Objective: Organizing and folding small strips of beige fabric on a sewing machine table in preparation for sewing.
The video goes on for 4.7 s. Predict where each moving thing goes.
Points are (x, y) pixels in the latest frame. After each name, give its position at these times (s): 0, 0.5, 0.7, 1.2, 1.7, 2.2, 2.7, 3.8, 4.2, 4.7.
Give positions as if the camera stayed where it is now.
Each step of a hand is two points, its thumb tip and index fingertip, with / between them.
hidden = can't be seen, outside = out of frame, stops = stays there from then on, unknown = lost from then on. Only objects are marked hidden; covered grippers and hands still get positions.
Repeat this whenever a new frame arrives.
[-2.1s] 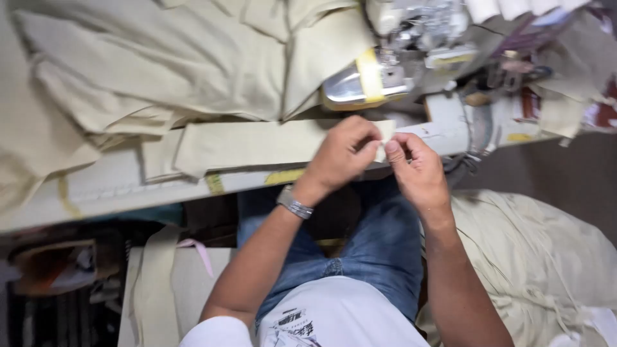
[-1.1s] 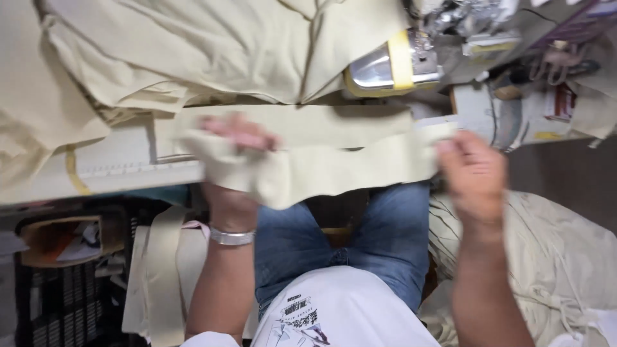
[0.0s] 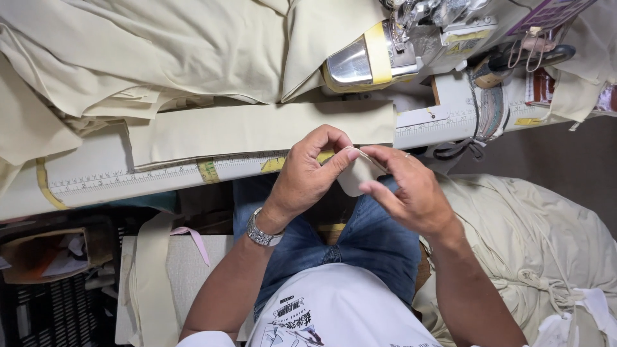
beige fabric strip: (359, 175) (380, 131) (395, 89) (384, 60) (345, 5) (327, 24) stops
beige fabric strip: (262, 130) (262, 130) (262, 130) (262, 130) (262, 130) (265, 133) (259, 133) (359, 183) (370, 181) (400, 73)
left hand: (352, 150)/(353, 149) (373, 103)/(373, 90) (389, 66)/(387, 68) (376, 33)/(376, 37) outside (386, 127)/(380, 127) (316, 134)/(320, 101) (366, 154)/(359, 154) (363, 154)/(358, 133) (392, 44)/(387, 50)
right hand: (364, 178)/(363, 151) (402, 117)/(394, 117) (411, 89)/(415, 79) (404, 66)/(414, 64) (421, 100)/(426, 96) (437, 124)/(431, 121) (396, 106)/(384, 113) (365, 158)/(357, 157) (383, 151)/(369, 152) (409, 76)/(415, 68)

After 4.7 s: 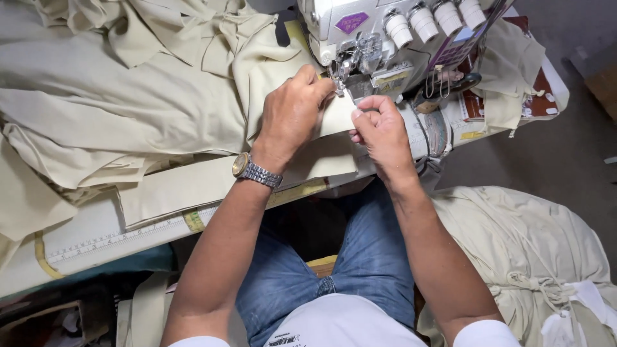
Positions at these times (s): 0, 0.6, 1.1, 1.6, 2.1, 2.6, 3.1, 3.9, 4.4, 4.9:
beige fabric strip: (330, 116) (293, 68) (271, 86) (271, 86) (271, 86) (271, 86) (271, 86) (271, 86) hidden hidden
beige fabric strip: (222, 180) (222, 180) (233, 177) (233, 179) (227, 194) (320, 204) (320, 208) (328, 115) (296, 72) (285, 94)
beige fabric strip: hidden hidden hidden hidden (216, 173) (216, 173) (216, 173) (216, 173) (216, 173) (234, 176)
left hand: (332, 92)/(329, 98) (286, 49)/(285, 50) (342, 158)/(336, 155) (303, 174)/(303, 151) (102, 208)/(92, 199) (323, 184)/(319, 185) (321, 186)/(314, 168) (328, 88)/(328, 92) (287, 55)/(283, 37) (342, 157)/(337, 159)
right hand: (355, 114)/(359, 106) (354, 112)/(359, 114) (377, 150)/(377, 145) (350, 145)/(346, 152) (350, 156)/(352, 164) (326, 180)/(319, 179) (336, 182)/(327, 183) (351, 110)/(357, 106) (363, 120)/(367, 120) (387, 152)/(384, 150)

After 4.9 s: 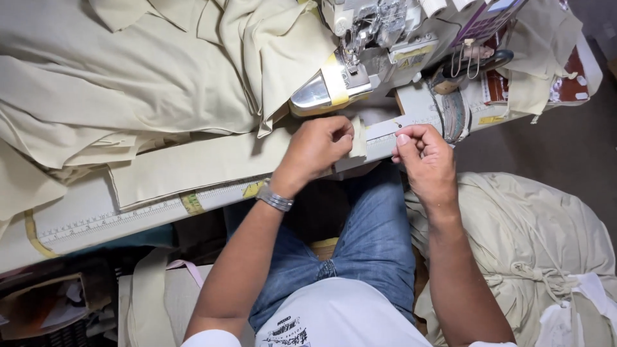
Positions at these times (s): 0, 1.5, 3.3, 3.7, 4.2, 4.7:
beige fabric strip: (236, 159) (256, 152) (361, 188) (317, 201) (315, 200) (317, 193)
left hand: (352, 140)/(346, 141) (110, 186)/(122, 153) (197, 217)/(196, 201) (328, 182)/(331, 177) (333, 183)/(323, 176) (312, 171)/(304, 172)
right hand: (401, 136)/(398, 133) (388, 116)/(386, 123) (507, 184)/(497, 179) (337, 174)/(330, 175) (331, 179)/(319, 180) (333, 205)/(325, 170)

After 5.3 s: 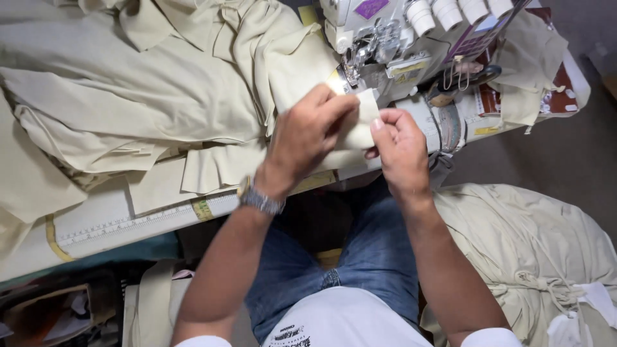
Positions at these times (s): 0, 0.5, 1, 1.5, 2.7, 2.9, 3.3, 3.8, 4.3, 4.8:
beige fabric strip: (355, 123) (339, 104) (302, 84) (306, 86) (306, 86) (306, 86) (306, 86) (306, 86) hidden hidden
beige fabric strip: (241, 164) (241, 164) (241, 164) (252, 161) (323, 195) (324, 195) (327, 182) (327, 161) (347, 108) (337, 102)
left hand: (348, 112)/(352, 108) (338, 80)/(335, 77) (295, 92)/(292, 90) (308, 175)/(310, 171) (333, 178)/(336, 178) (332, 179)/(333, 175) (320, 168)/(321, 165) (336, 138)/(337, 132) (354, 85)/(344, 80) (335, 94)/(332, 90)
right hand: (374, 123)/(371, 120) (365, 99)/(371, 97) (384, 134)/(387, 134) (328, 173)/(319, 168) (339, 181)/(332, 181) (338, 183)/(329, 183) (339, 186)/(336, 172) (346, 152)/(343, 153) (368, 109)/(363, 103) (368, 105)/(358, 99)

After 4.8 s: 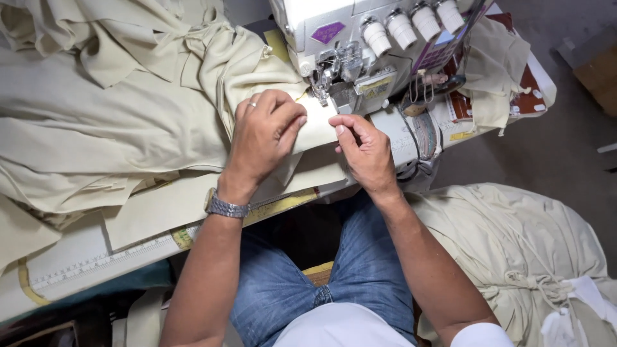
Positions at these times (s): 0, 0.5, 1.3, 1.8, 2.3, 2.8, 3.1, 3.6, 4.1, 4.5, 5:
beige fabric strip: (310, 125) (277, 81) (287, 107) (247, 75) hidden hidden hidden hidden hidden hidden hidden
beige fabric strip: (198, 200) (198, 200) (198, 200) (198, 200) (224, 195) (220, 198) (212, 200) (235, 177) (313, 227) stops
left hand: (305, 119)/(302, 116) (252, 61)/(236, 37) outside (220, 104)/(216, 86) (336, 169)/(332, 166) (323, 170)/(328, 168) (317, 174)/(319, 168) (81, 251)/(89, 208) (299, 207)/(301, 197) (309, 197)/(311, 197) (313, 205)/(312, 186)
right hand: (339, 128)/(330, 122) (334, 135)/(328, 117) (362, 142)/(362, 132) (367, 154)/(365, 146) (367, 166)/(363, 161) (338, 162)/(335, 166) (321, 167)/(326, 171) (341, 135)/(339, 137) (325, 190)/(320, 192) (320, 197)/(313, 198) (326, 202)/(317, 202)

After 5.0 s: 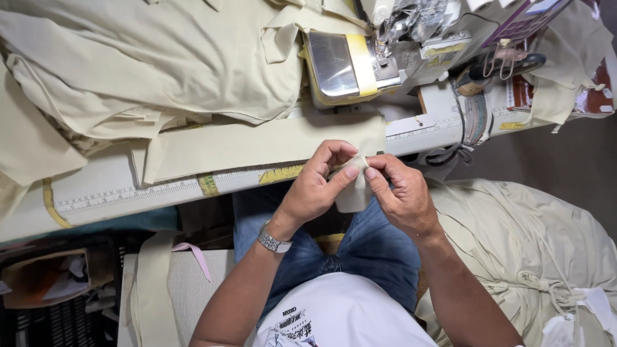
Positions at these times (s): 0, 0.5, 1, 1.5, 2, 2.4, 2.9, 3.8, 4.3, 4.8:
beige fabric strip: (353, 188) (377, 119) (368, 86) (339, 29) (328, 37) (328, 37) (328, 37) (328, 37) (328, 37) hidden
beige fabric strip: (265, 143) (265, 143) (265, 143) (265, 143) (269, 144) (311, 132) (337, 169) (352, 189) (383, 99) (368, 75)
left hand: (353, 168)/(354, 149) (377, 96)/(381, 95) (363, 50)/(359, 57) (325, 19)/(328, 27) (366, 135)/(364, 135) (190, 155)/(207, 125) (300, 165)/(304, 154) (359, 171)/(353, 155) (382, 74)/(376, 73) (373, 42)/(363, 43)
right hand: (368, 168)/(356, 167) (399, 104)/(398, 96) (392, 85)/(399, 82) (409, 102)/(414, 105) (400, 135)/(396, 134) (424, 117)/(415, 122) (369, 156)/(363, 151) (364, 168)/(353, 167) (396, 96)/(400, 88) (389, 74)/(398, 78)

